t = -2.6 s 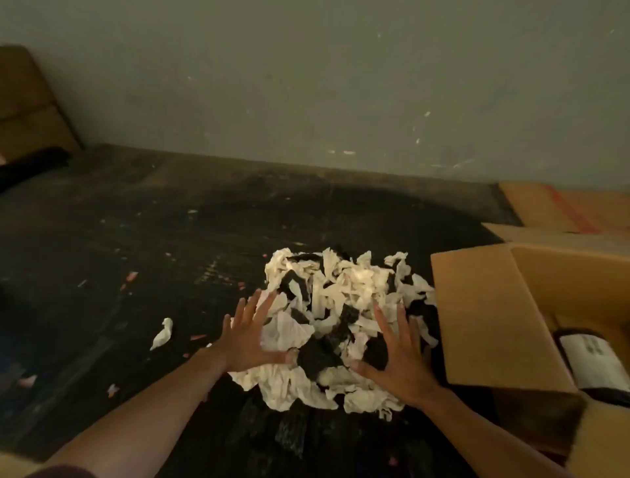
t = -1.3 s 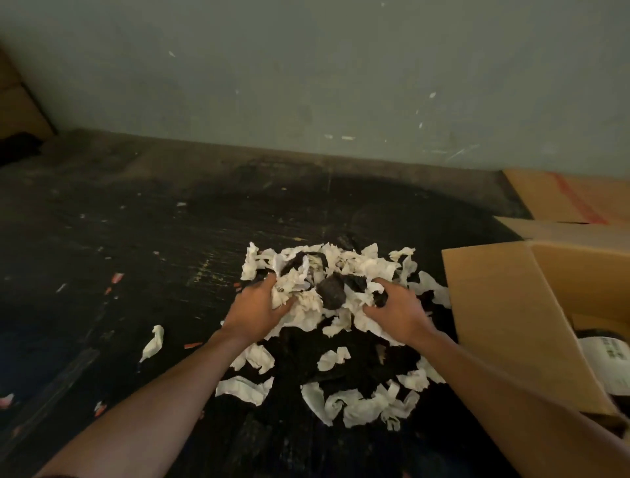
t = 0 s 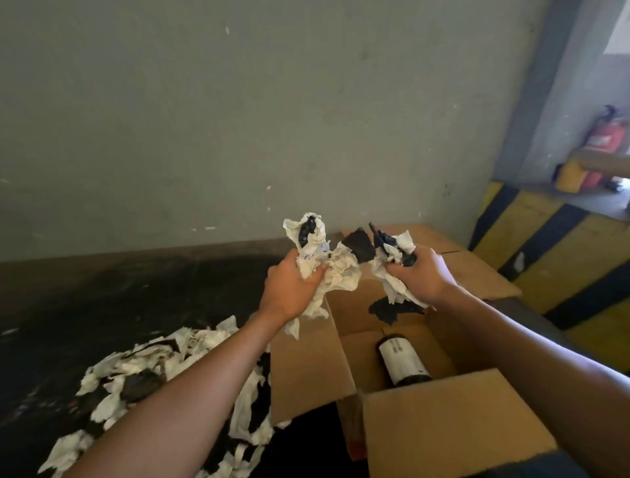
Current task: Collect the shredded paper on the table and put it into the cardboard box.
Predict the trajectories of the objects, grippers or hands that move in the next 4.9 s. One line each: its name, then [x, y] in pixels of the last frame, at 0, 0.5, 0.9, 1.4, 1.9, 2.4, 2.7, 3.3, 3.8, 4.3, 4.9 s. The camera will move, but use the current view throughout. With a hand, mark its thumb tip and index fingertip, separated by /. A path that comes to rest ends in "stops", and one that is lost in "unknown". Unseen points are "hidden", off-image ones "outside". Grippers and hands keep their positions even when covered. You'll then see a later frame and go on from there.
bunch of shredded paper: [340, 264] [412, 293] [422, 321] [448, 331] [441, 335] [441, 336] [429, 340] [430, 344] [440, 328] [443, 329] [408, 365]
left hand: [327, 262]/[315, 255] [381, 306]/[361, 299] [383, 350]/[352, 322] [413, 388]/[384, 396] [374, 373]/[363, 366] [370, 350]/[345, 331] [381, 349]/[367, 351] [374, 357]/[366, 341] [396, 390]/[383, 402] [403, 415]/[392, 425] [383, 308]/[370, 294]
right hand: [384, 266]/[390, 263] [414, 307]/[412, 300] [411, 315]/[405, 301] [448, 362]/[431, 345] [445, 355]/[433, 349] [414, 313]/[409, 300] [405, 344]/[399, 336] [411, 340]/[392, 336] [452, 382]/[451, 386] [466, 387]/[460, 391] [403, 307]/[394, 285]

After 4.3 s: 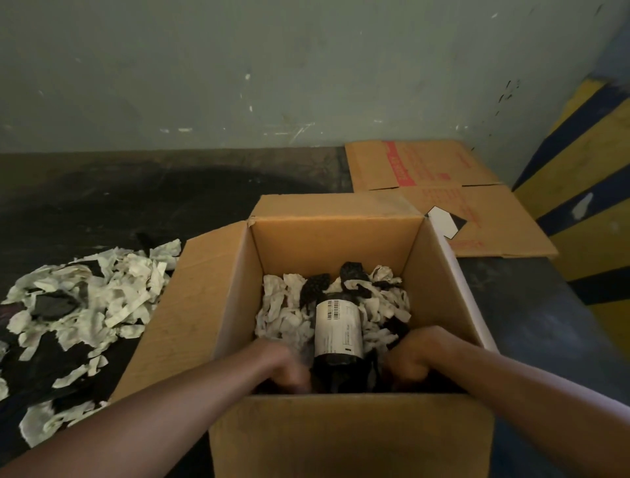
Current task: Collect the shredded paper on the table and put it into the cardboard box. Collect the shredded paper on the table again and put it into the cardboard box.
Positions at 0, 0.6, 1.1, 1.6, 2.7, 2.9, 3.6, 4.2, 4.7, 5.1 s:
bunch of shredded paper: [366, 317] [296, 329] stops
bunch of shredded paper: [96, 296] [96, 296] [96, 296] [96, 296] [89, 311] [105, 307] [120, 310] [100, 310] [96, 331] [114, 316]
left hand: [304, 398]/[296, 401] [296, 271]/[291, 247] [113, 337]/[99, 295] outside outside outside [8, 287]/outside [21, 261]/[51, 258] [37, 375]/[66, 308] [71, 343]/[69, 322]
right hand: [397, 381]/[395, 379] [335, 269]/[339, 235] [194, 307]/[208, 256] outside/[40, 452] [80, 355]/[104, 327] [161, 335]/[191, 317] [158, 265]/[182, 261] [78, 264]/[92, 261] [55, 358]/[79, 308] [95, 335]/[96, 315]

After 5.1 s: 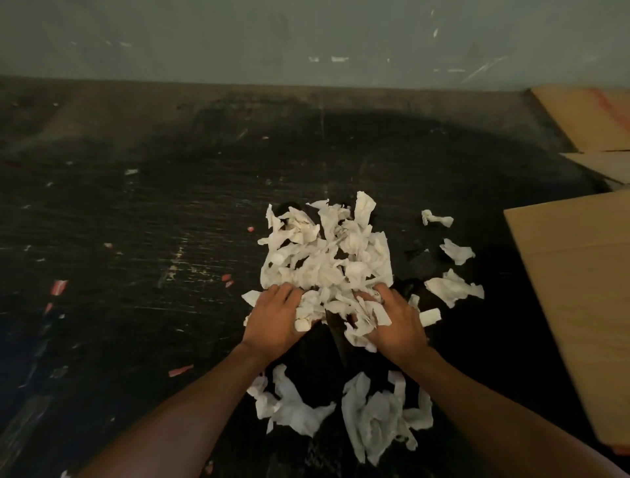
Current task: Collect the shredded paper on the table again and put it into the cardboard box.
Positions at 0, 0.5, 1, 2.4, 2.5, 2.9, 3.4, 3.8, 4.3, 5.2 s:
bunch of shredded paper: [333, 291] [346, 263] [485, 212] outside outside outside outside outside outside outside
left hand: [314, 322]/[301, 296] [299, 288]/[288, 283] [344, 268]/[330, 273] outside outside outside outside outside outside/[611, 276] outside
right hand: [355, 318]/[355, 294] [388, 273]/[391, 290] [535, 207]/[524, 228] outside outside outside outside outside outside outside

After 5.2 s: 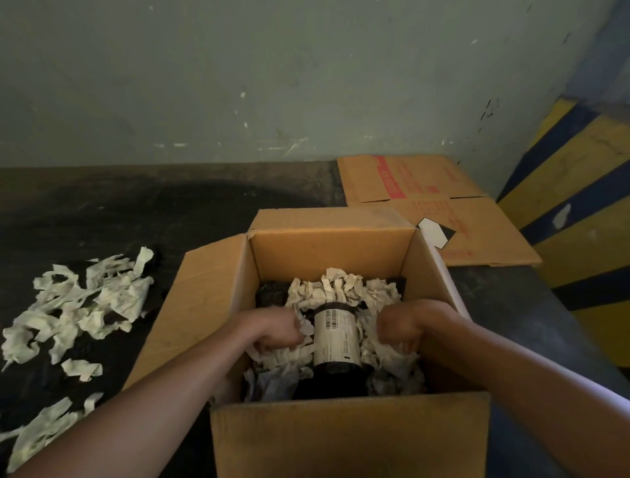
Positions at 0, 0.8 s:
bunch of shredded paper: [340, 310] [298, 336]
left hand: [302, 335]/[293, 346] [256, 276]/[256, 254]
right hand: [383, 341]/[384, 340] [297, 284]/[302, 251]

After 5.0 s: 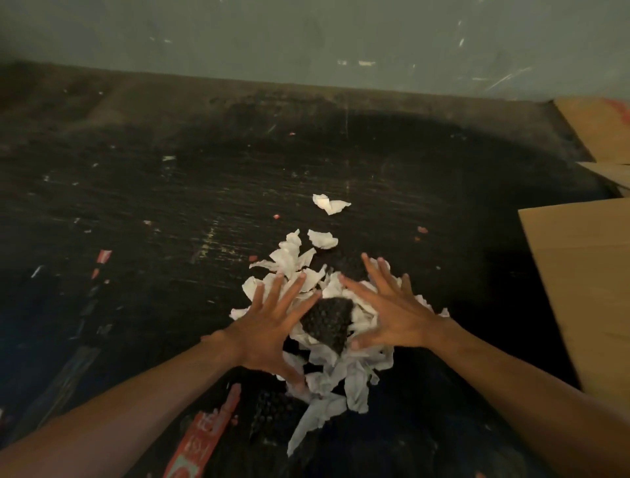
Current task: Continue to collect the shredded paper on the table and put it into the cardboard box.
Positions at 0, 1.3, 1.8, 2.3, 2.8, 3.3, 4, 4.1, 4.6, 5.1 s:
bunch of shredded paper: [327, 320] [379, 244] [461, 228] outside outside outside outside outside outside outside
left hand: [304, 384]/[317, 288] [315, 242]/[306, 244] [336, 257]/[319, 258] outside outside outside outside outside outside outside
right hand: [349, 346]/[341, 274] [425, 256]/[424, 252] [565, 241]/[558, 240] outside outside outside outside outside outside outside

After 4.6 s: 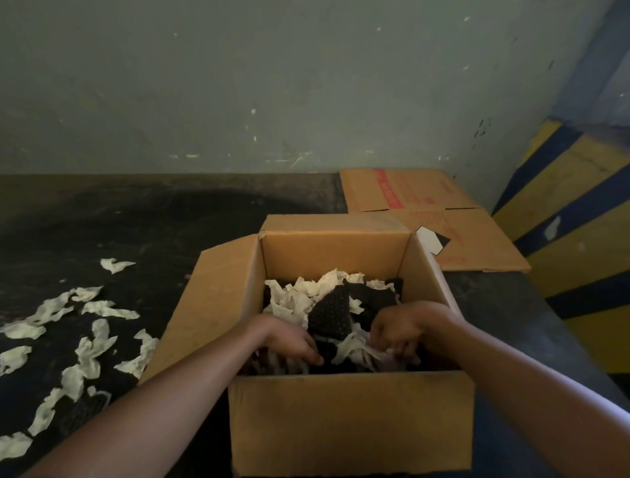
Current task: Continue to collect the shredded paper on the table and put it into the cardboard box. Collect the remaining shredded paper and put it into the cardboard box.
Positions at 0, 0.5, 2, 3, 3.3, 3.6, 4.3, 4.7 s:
bunch of shredded paper: [340, 325] [341, 326] [341, 325] [346, 291] [346, 291] [346, 291] hidden hidden
bunch of shredded paper: [77, 340] [77, 340] [77, 340] [77, 340] [77, 340] [77, 340] [54, 342] [76, 339]
left hand: [324, 358]/[317, 353] [316, 349]/[305, 352] [327, 343]/[315, 308] [14, 426]/outside outside outside outside [3, 368]/[1, 343]
right hand: [378, 348]/[375, 347] [370, 326]/[376, 330] [373, 358]/[373, 335] [72, 408]/[74, 345] outside/[55, 454] outside/[67, 445] [35, 369]/[54, 332] [88, 355]/[114, 333]

